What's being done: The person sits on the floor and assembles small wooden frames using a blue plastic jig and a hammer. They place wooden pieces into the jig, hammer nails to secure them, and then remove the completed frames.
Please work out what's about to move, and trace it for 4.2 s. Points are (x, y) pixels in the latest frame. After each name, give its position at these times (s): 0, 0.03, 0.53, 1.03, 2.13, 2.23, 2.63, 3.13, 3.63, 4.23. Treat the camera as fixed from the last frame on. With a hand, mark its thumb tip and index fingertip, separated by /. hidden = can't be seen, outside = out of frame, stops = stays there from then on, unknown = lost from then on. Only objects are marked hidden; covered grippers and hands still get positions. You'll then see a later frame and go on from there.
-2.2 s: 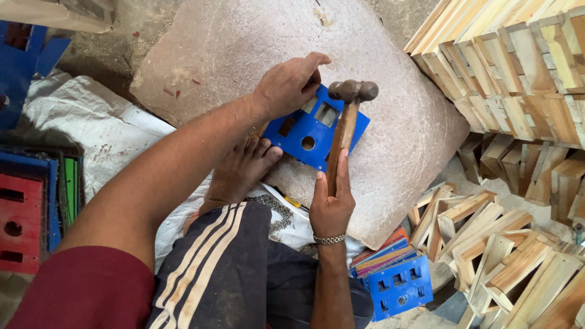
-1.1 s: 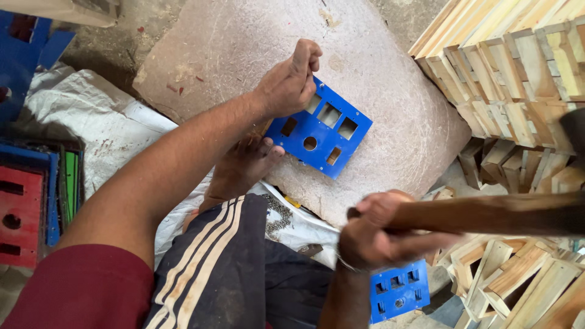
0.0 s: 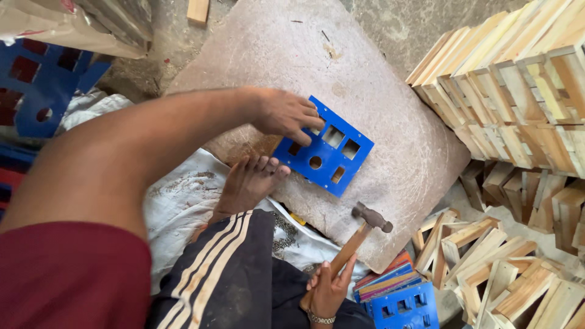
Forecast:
ball-peen hammer with wooden handle: (352, 246) (351, 244) (352, 238) (348, 242) (335, 250) (334, 251) (346, 241) (345, 244) (437, 264) (358, 237)
wooden box with attached blue cover plate: (324, 148) (324, 148) (338, 109) outside outside stops
open shallow wooden box frame: hidden hidden hidden hidden hidden outside (333, 119) (333, 126) (341, 149) (337, 166)
left hand: (291, 134)/(301, 139) (290, 134)/(300, 140) (293, 108)/(313, 127) outside outside outside/(572, 328) (308, 157)/(311, 143) (340, 103)/(334, 93) (341, 140)/(336, 137) (320, 167)/(340, 134)
right hand: (325, 262)/(354, 250) (324, 262)/(353, 251) (326, 258)/(355, 249) (325, 260)/(353, 252) (325, 264)/(346, 249) (327, 264)/(350, 250) (333, 260)/(354, 245) (340, 260)/(354, 241) (394, 279)/(439, 269) (343, 235)/(371, 224)

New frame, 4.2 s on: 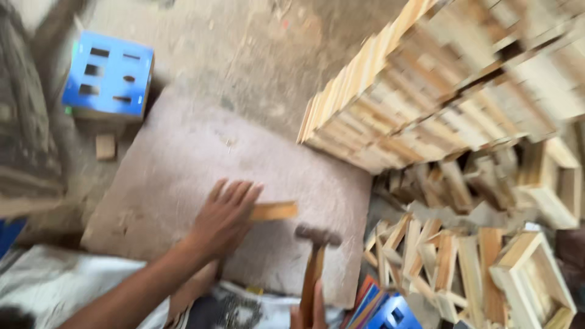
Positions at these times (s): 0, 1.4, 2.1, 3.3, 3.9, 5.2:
ball-peen hammer with wooden handle: (314, 270) (314, 291) (301, 298) stops
open shallow wooden box frame: (258, 213) (271, 198) (272, 199) (249, 203) (252, 202) (260, 205)
blue plastic plate with cutouts: (395, 317) (395, 317) outside (253, 201) (254, 200) (260, 203)
left hand: (246, 219)/(248, 186) (250, 201)/(241, 201) (254, 229)/(263, 225) (232, 170)/(235, 157) (230, 173)/(231, 170) (241, 214)/(241, 204)
right hand: (292, 271)/(315, 252) (297, 303)/(323, 288) (376, 312)/(385, 328) (262, 246)/(277, 218) (265, 244)/(277, 220) (286, 252)/(314, 231)

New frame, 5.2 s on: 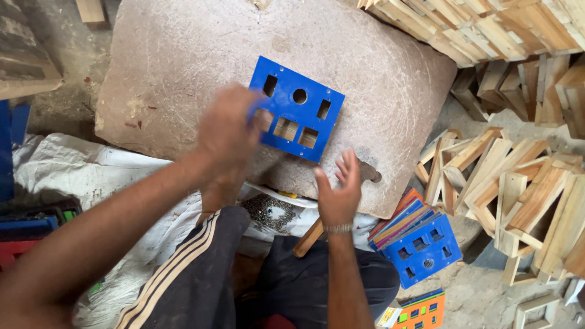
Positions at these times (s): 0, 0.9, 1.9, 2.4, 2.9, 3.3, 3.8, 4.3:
ball-peen hammer with wooden handle: (329, 215) (332, 201) (331, 207) (338, 211) (344, 184) (344, 145) (349, 136) (417, 156)
left hand: (262, 129)/(262, 116) (249, 158)/(243, 148) (322, 92)/(327, 90) (321, 94)/(323, 93) (320, 99)/(322, 100) (317, 97)/(320, 69) (318, 96)/(313, 69) (310, 89)/(310, 63)
right hand: (317, 173)/(353, 151) (304, 221)/(319, 211) (306, 225)/(314, 218) (329, 232)/(321, 216) (325, 216)/(354, 198) (327, 184)/(349, 161) (329, 178)/(352, 157) (364, 200)/(406, 184)

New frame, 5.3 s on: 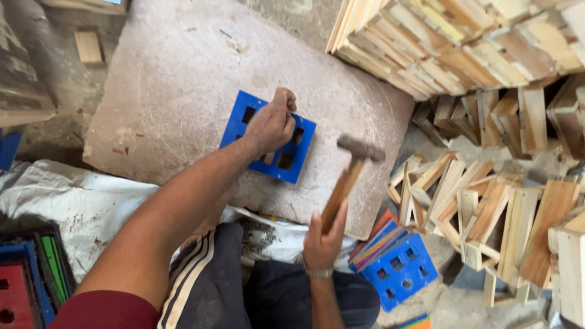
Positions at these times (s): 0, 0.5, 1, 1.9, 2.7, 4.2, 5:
ball-peen hammer with wooden handle: (343, 186) (327, 225) (327, 229) (328, 230) (312, 204) (283, 145) (297, 137)
left hand: (289, 114)/(290, 98) (250, 265)/(254, 262) unknown
right hand: (316, 215)/(345, 199) (311, 242)/(330, 228) (312, 244)/(333, 228) (315, 244)/(333, 227) (295, 232)/(321, 209) (276, 183)/(290, 153) (280, 180)/(299, 157)

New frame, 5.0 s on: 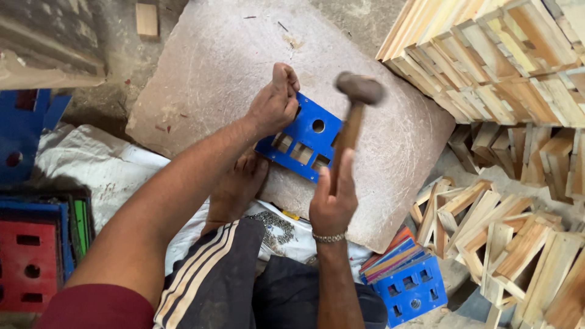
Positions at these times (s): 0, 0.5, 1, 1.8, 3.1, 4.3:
ball-peen hammer with wooden handle: (348, 133) (326, 197) (308, 223) (343, 187) (323, 251) (351, 236)
open shallow wooden box frame: (302, 139) (302, 139) (311, 143) (325, 144) (324, 135) (294, 153)
blue plastic plate with cutouts: (303, 136) (303, 136) (313, 141) (322, 156) (320, 146) (292, 164)
left hand: (290, 95)/(290, 79) (297, 92)/(304, 74) (307, 126)/(301, 102) (301, 157)/(304, 129) (318, 134)/(320, 109) (312, 165)/(309, 135)
right hand: (323, 172)/(347, 152) (305, 226)/(330, 207) (290, 249)/(314, 229) (327, 233)/(353, 210) (310, 268)/(334, 249) (347, 204)/(373, 196)

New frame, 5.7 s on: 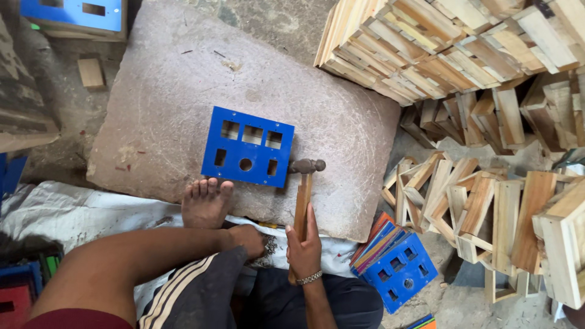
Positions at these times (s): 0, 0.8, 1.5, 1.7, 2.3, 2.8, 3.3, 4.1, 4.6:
ball-peen hammer with wooden handle: (302, 210) (307, 231) (308, 230) (315, 220) (307, 162) (306, 152) (304, 153) (354, 158) (317, 155)
left hand: (253, 254)/(254, 252) (274, 212)/(278, 214) (280, 121)/(280, 121) (281, 122)/(280, 122) (278, 122)/(277, 103) (278, 121)/(270, 104) (278, 122)/(269, 103) (270, 119)/(266, 102) (267, 116)/(265, 104)
right hand: (291, 225)/(315, 204) (296, 247)/(315, 226) (295, 245)/(316, 224) (297, 246)/(323, 224) (293, 194)/(312, 170) (292, 186)/(309, 160) (293, 186)/(309, 160) (318, 194)/(344, 178) (292, 182)/(311, 161)

